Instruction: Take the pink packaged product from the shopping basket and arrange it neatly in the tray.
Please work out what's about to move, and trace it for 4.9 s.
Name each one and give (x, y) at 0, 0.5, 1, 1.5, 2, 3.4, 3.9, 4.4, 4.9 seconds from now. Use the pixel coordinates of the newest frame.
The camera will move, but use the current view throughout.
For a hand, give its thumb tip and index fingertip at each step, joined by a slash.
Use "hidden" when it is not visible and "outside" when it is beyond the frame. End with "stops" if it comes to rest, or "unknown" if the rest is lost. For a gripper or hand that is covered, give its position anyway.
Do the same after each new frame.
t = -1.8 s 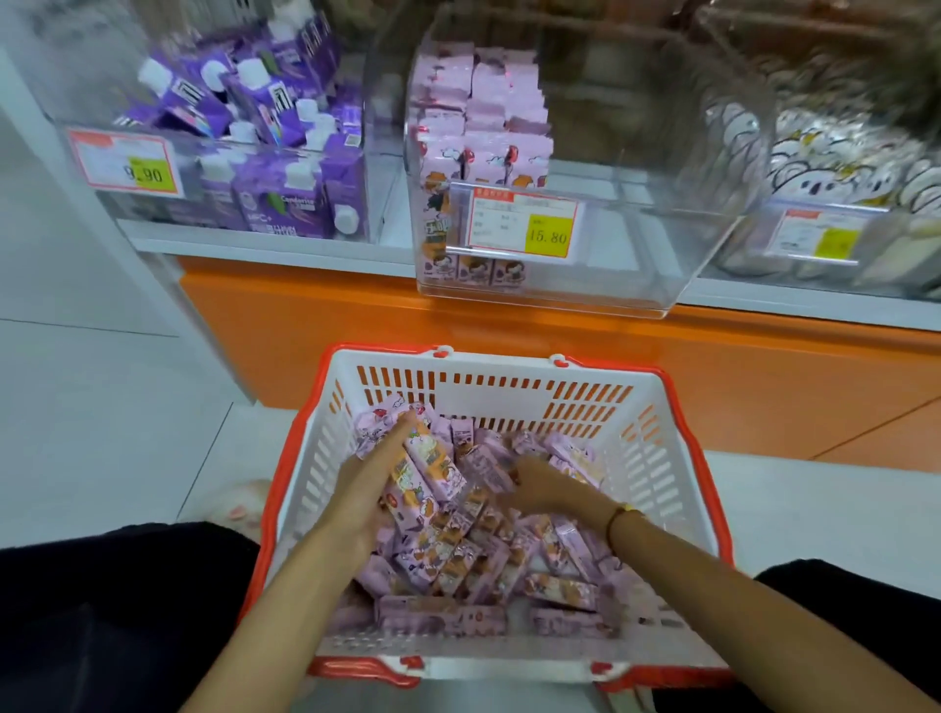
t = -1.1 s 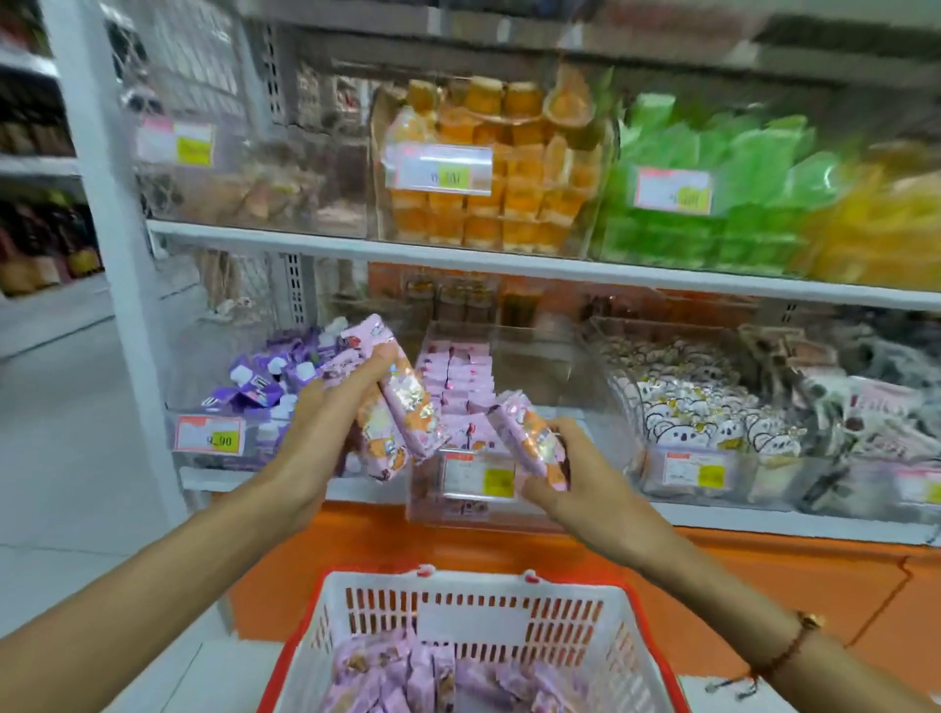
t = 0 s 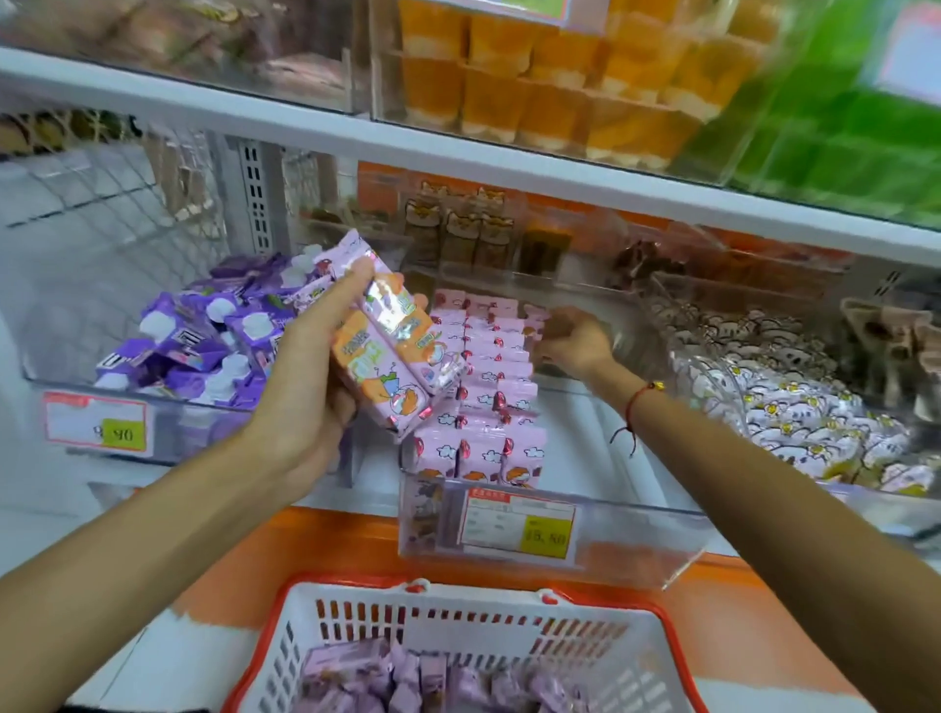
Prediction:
pink snack packet: (398, 319) (412, 323) (411, 328) (572, 307) (582, 345) hidden hidden hidden hidden
pink snack packet: (375, 370) (385, 376) (380, 379) (526, 360) (441, 338) (473, 321) (597, 312) (537, 355) (532, 348)
left hand: (372, 269)/(418, 288) (384, 272)/(429, 287) (386, 276)/(423, 291) (582, 247)/(587, 276) (398, 272)/(422, 272) (438, 260)/(457, 245) (443, 330)/(408, 265) (428, 355)/(436, 332) (428, 353)/(432, 326)
right hand: (529, 349)/(542, 326) (523, 331)/(537, 343) (526, 348)/(536, 361) (560, 286)/(522, 305) (573, 324)/(562, 340) (522, 281)/(521, 307) (577, 320)/(582, 312) (524, 384)/(534, 367) (530, 375)/(545, 360)

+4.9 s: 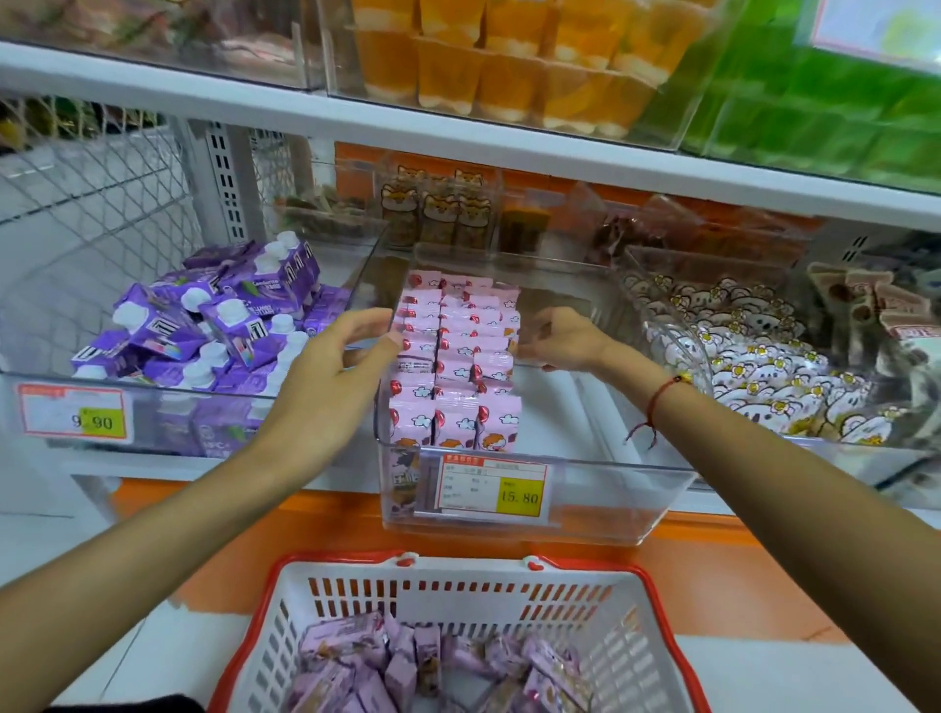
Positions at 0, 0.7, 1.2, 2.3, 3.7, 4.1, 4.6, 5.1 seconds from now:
pink snack packet: hidden hidden hidden (471, 671) (526, 341) (518, 342) (510, 333) (530, 345)
pink snack packet: hidden hidden hidden outside (354, 332) (357, 319) (431, 281) (519, 298)
left hand: (400, 327)/(403, 303) (449, 699)/(457, 696) outside/(307, 678) (418, 696)/(434, 705) (372, 330)/(371, 321) (371, 311)/(368, 296) (451, 295)/(452, 255) (513, 305)/(517, 282)
right hand: (507, 350)/(522, 335) outside/(543, 693) outside/(390, 692) (487, 679)/(478, 686) (517, 361)/(524, 348) (501, 377)/(519, 360) (508, 355)/(520, 340) (597, 290)/(588, 252)

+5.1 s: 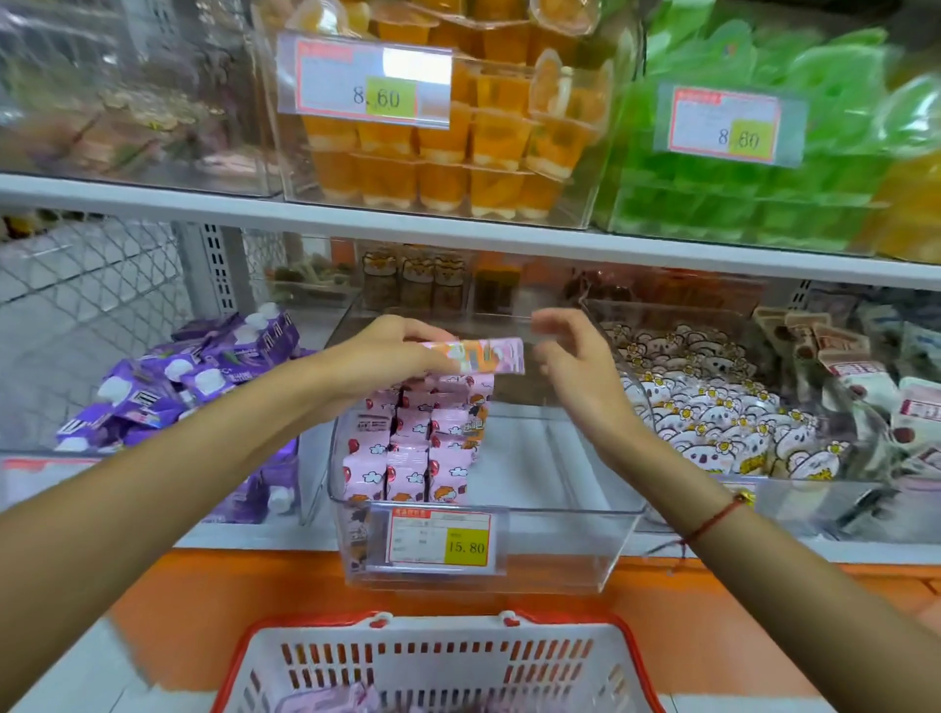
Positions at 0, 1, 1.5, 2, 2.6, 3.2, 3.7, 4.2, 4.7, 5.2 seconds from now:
pink snack packet: (473, 356) (489, 404) (477, 403) (487, 410) (487, 410) (487, 410) (487, 410) (487, 410) (487, 410) hidden
pink snack packet: hidden hidden hidden hidden hidden hidden hidden outside outside (522, 382)
pink snack packet: hidden hidden hidden hidden hidden hidden hidden outside outside (470, 456)
pink snack packet: hidden hidden hidden hidden hidden hidden hidden outside outside (365, 500)
left hand: (460, 365)/(466, 343) (353, 409)/(362, 388) (352, 408)/(361, 389) (350, 403)/(334, 365) outside outside outside (419, 697)/outside (444, 712)/outside (500, 502)/(450, 406)
right hand: (540, 346)/(530, 313) (478, 442)/(497, 415) (470, 422)/(476, 390) (492, 416)/(502, 366) outside outside outside outside (503, 706)/(498, 702) (474, 399)/(502, 395)

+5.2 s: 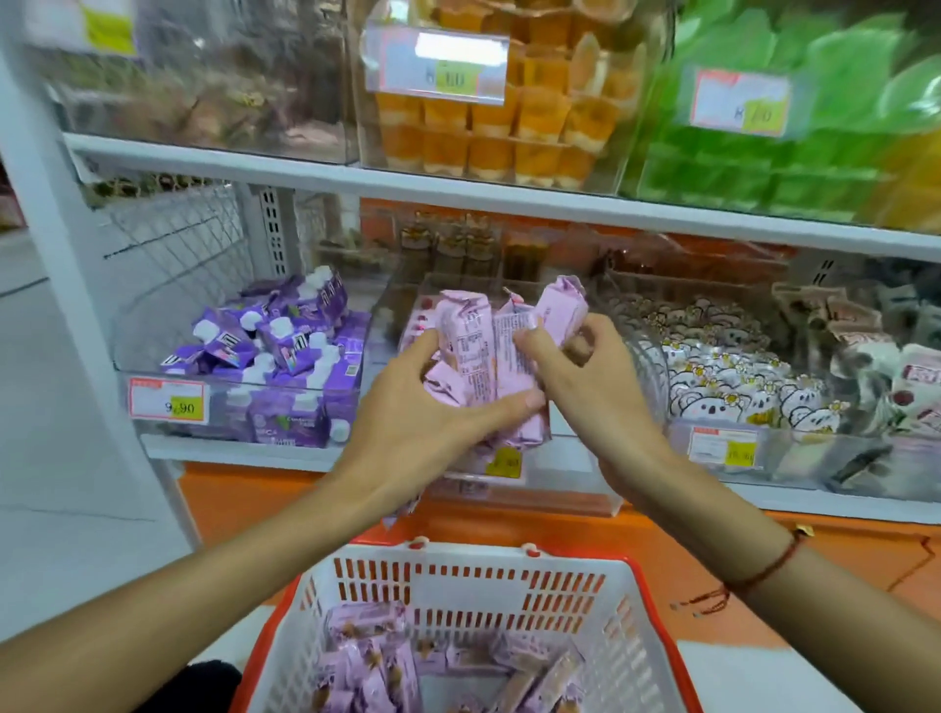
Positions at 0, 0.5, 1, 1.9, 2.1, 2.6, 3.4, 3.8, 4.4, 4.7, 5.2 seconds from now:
pink snack packet: (557, 320) (527, 334) (568, 342) (567, 354) (546, 392) (538, 387) (513, 384) (525, 370) (513, 372) (513, 377) hidden
pink snack packet: (516, 370) (497, 372) (484, 333) (425, 310) (428, 313) (427, 314) (426, 317) (414, 313) (410, 313) (413, 310) (531, 325)
pink snack packet: (468, 348) (449, 351) (430, 320) hidden hidden hidden hidden hidden hidden hidden (479, 323)
pink snack packet: (434, 400) (411, 454) (413, 431) (383, 406) (385, 407) (381, 407) (379, 409) (372, 406) (366, 409) (369, 405) (423, 416)
left hand: (541, 398)/(499, 337) (513, 393)/(516, 370) (494, 356)/(505, 345) (431, 320)/(435, 311) (434, 316)/(442, 308) (423, 313)/(428, 303) (445, 300)/(421, 308) (412, 322)/(418, 315) (390, 319)/(371, 302) (398, 330)/(406, 308) (541, 341)/(545, 320)
right hand: (518, 332)/(540, 333) (486, 352)/(507, 339) (549, 312)/(517, 325) (572, 378)/(558, 357) (560, 409)/(545, 378) (532, 397)/(544, 372) (506, 371)/(514, 371) (545, 353)/(536, 351) (508, 384)/(516, 365) (503, 375)/(518, 357) (506, 281)/(511, 331)

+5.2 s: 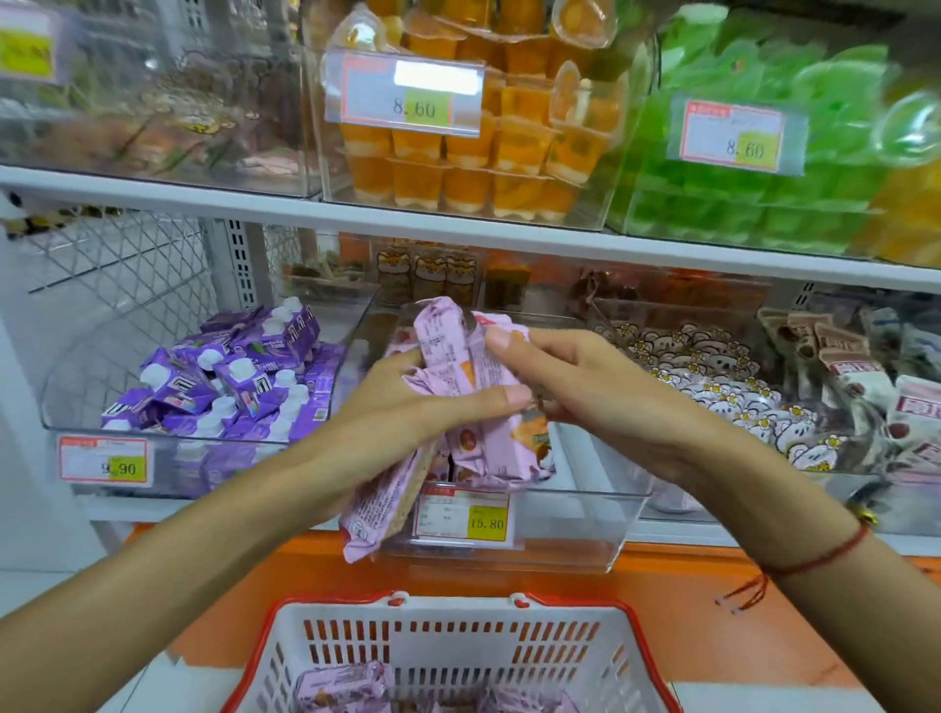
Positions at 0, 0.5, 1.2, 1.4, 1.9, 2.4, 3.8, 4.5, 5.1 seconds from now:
pink snack packet: (513, 401) (570, 389) (504, 425) (506, 425) (506, 425) hidden hidden hidden hidden
pink snack packet: (454, 379) (455, 369) (430, 395) (428, 388) (552, 340) (502, 425) hidden hidden hidden
pink snack packet: (391, 492) (375, 464) (343, 489) (350, 490) (366, 510) (430, 416) (507, 446) (506, 450) (545, 398)
left hand: (525, 402)/(528, 374) (470, 339)/(477, 360) (434, 368)/(450, 364) (434, 364)/(442, 360) (414, 339)/(425, 412) (413, 390)/(426, 332) (381, 385)/(381, 368) (379, 398)/(383, 374) (438, 397)/(429, 311)
right hand: (484, 334)/(491, 379) (537, 381)/(554, 362) (492, 446)/(500, 408) (506, 399)/(518, 380) (553, 361)/(571, 328) (489, 458)/(509, 418) (488, 481)/(508, 420) (513, 404)/(521, 411) (549, 392)/(497, 394)

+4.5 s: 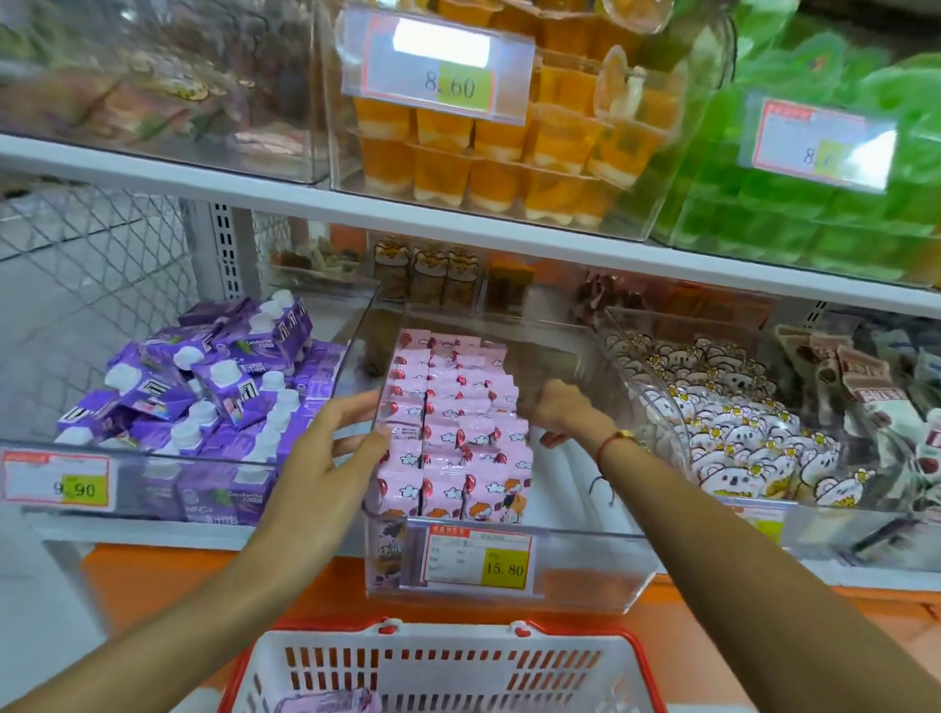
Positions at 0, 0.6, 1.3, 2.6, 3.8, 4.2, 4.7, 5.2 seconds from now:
pink snack packet: (513, 468) (581, 432) (566, 448) (510, 492) (526, 488) stops
left hand: (386, 419)/(392, 392) (463, 431)/(459, 330) (534, 451)/(529, 390) (380, 429)/(381, 399) outside outside outside outside
right hand: (522, 418)/(530, 427) (585, 424)/(527, 425) (570, 487)/(542, 442) (502, 495)/(519, 480) outside outside outside outside

